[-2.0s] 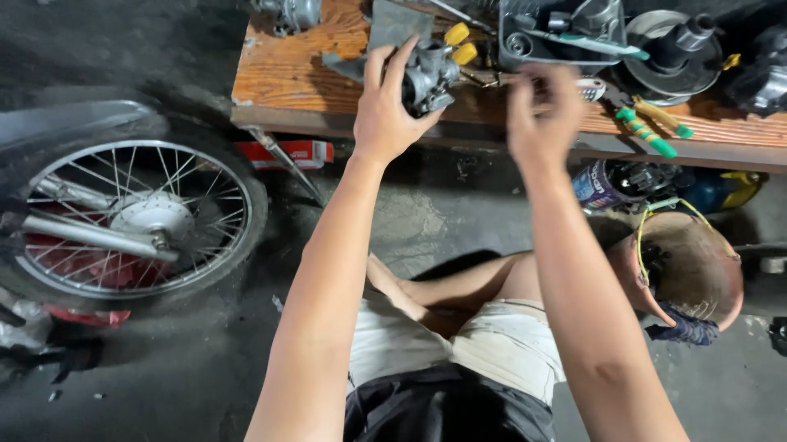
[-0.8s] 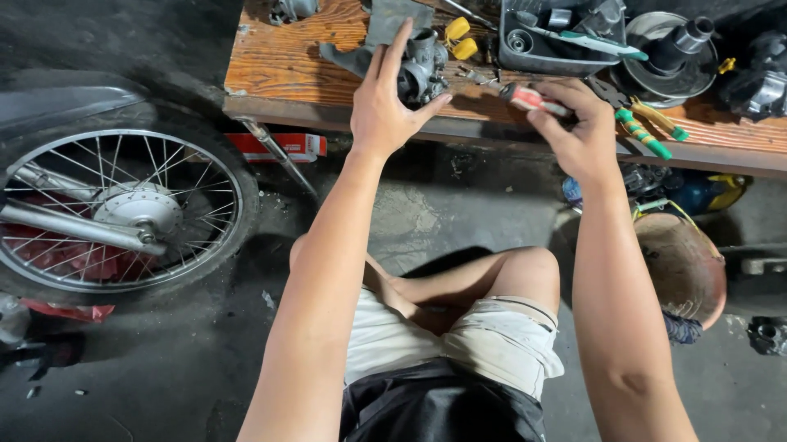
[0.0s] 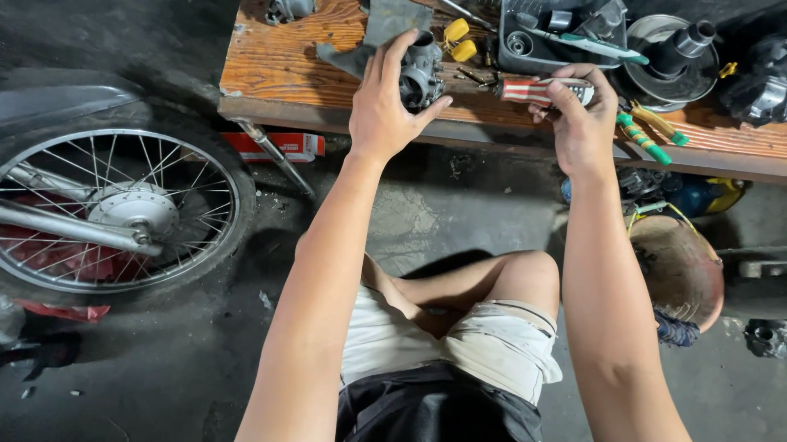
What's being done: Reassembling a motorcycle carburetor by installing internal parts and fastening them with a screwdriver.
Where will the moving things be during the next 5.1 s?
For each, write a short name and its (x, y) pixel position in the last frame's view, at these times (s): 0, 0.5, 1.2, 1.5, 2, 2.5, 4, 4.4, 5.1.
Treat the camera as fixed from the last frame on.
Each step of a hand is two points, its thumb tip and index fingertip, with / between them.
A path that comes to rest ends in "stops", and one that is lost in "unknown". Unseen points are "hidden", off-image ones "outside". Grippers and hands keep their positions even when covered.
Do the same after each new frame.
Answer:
left hand: (446, 102)/(412, 35) (450, 97)/(408, 33) (454, 98)/(413, 36) (456, 100)/(415, 34) (457, 99)/(414, 34) (447, 101)/(414, 32) (444, 93)/(403, 71) (437, 87)/(418, 77) (438, 90)/(420, 77)

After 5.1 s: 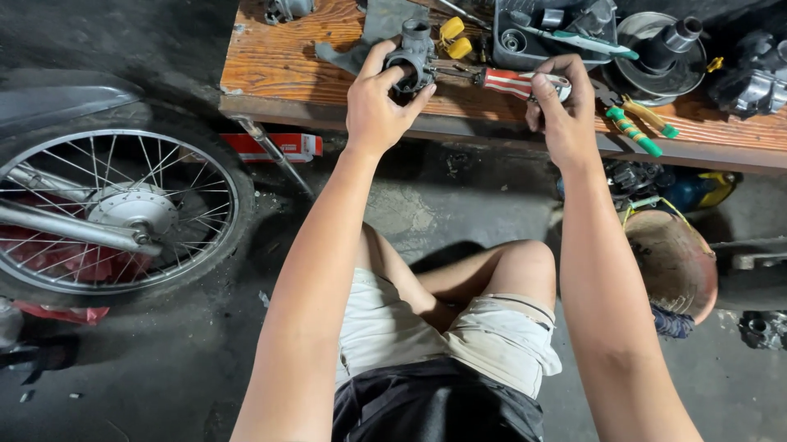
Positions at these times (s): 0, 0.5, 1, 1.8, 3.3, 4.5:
right hand: (539, 78)/(544, 75) (548, 72)/(550, 62) (569, 66)/(541, 74) (528, 93)/(548, 66) (554, 70)/(546, 68) (542, 93)/(553, 62)

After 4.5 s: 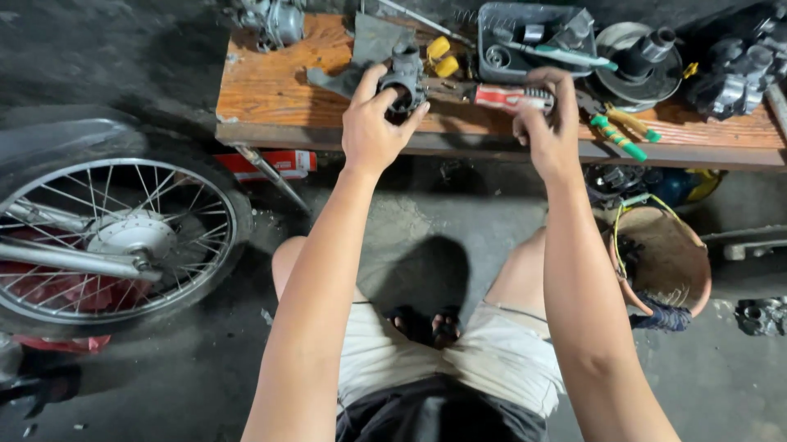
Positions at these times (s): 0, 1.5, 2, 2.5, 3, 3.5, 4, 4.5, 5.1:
gray metal carburetor body: (403, 83) (398, 91) (400, 92) (401, 91) (400, 86) (389, 95) (393, 84) stops
stars-and-stripes handled screwdriver: (492, 96) (488, 104) (487, 104) (487, 106) (485, 101) (481, 113) (489, 107) (482, 93) (483, 96)
left hand: (424, 108)/(403, 98) (424, 113)/(401, 109) (419, 115)/(398, 111) (420, 115)/(400, 107) (419, 111)/(400, 102) (415, 112)/(387, 116) (417, 102)/(391, 106) (413, 102)/(395, 94) (412, 103)/(394, 97)
right hand: (527, 108)/(535, 79) (520, 108)/(523, 87) (540, 90)/(526, 87) (529, 97)/(527, 86) (518, 98)/(522, 84) (521, 108)/(513, 100) (529, 105)/(539, 86) (510, 113)/(526, 80) (516, 97)/(527, 81)

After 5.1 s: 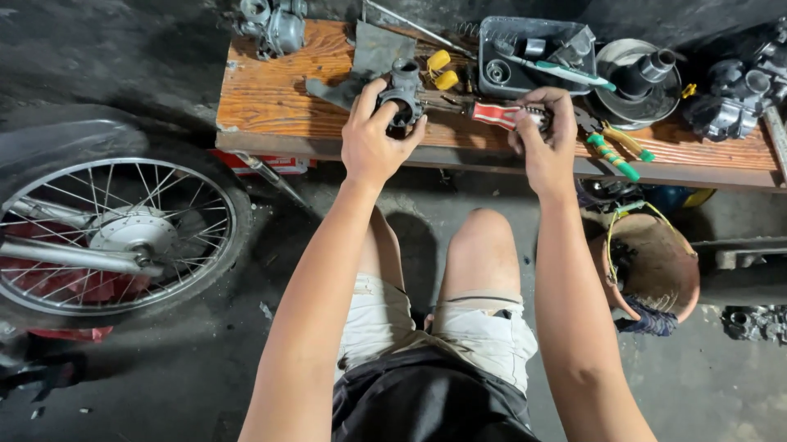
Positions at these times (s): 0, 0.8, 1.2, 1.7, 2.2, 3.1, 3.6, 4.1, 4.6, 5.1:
right hand: (521, 115)/(533, 101) (512, 119)/(532, 91) (514, 121)/(529, 97) (521, 115)/(530, 93) (508, 124)/(530, 92) (511, 121)/(528, 97) (513, 133)/(535, 90) (521, 119)/(536, 89) (516, 117)/(546, 83) (509, 135)/(541, 87)

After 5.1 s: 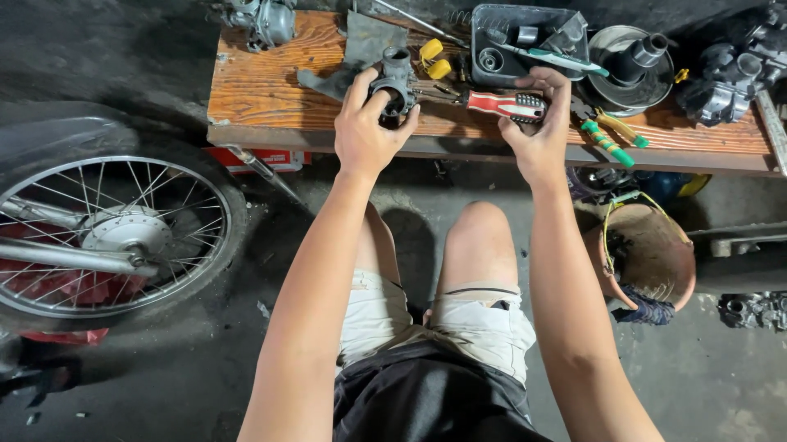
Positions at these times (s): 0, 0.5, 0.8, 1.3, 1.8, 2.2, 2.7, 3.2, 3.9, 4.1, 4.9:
right hand: (504, 124)/(536, 74) (522, 98)/(537, 76) (522, 100)/(532, 80) (506, 118)/(529, 77) (516, 103)/(530, 75) (509, 113)/(533, 73) (516, 101)/(532, 76) (512, 108)/(530, 76) (518, 103)/(526, 85) (519, 103)/(528, 88) (489, 127)/(494, 100)

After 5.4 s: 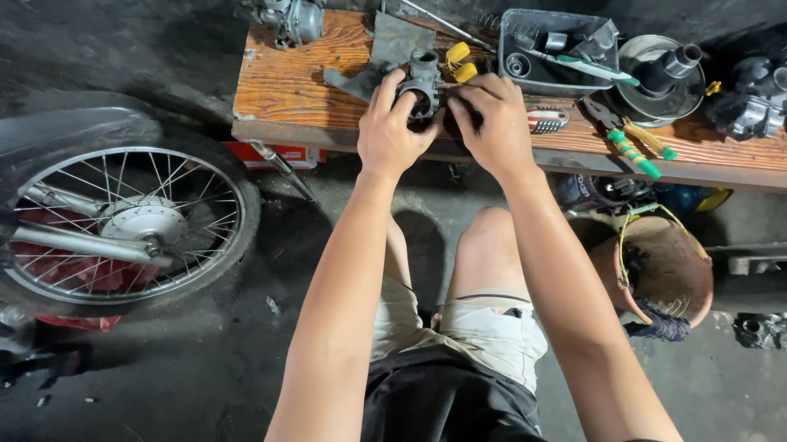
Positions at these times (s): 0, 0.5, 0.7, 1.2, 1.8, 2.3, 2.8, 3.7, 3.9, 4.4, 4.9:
metal T-handle socket wrench: (441, 22) (441, 22) (441, 22) (441, 22) (423, 13) (522, 12) (533, 108) (525, 106) (525, 109) (525, 114) (524, 119)
right hand: (454, 103)/(455, 94) (471, 97)/(470, 85) (465, 100)/(466, 88) (451, 47)/(447, 35) (443, 24)/(453, 23) (499, 16)/(501, 9) (530, 107)/(518, 101) (517, 105)/(505, 104) (518, 106)/(505, 100) (512, 113)/(500, 105) (605, 124)/(500, 106)

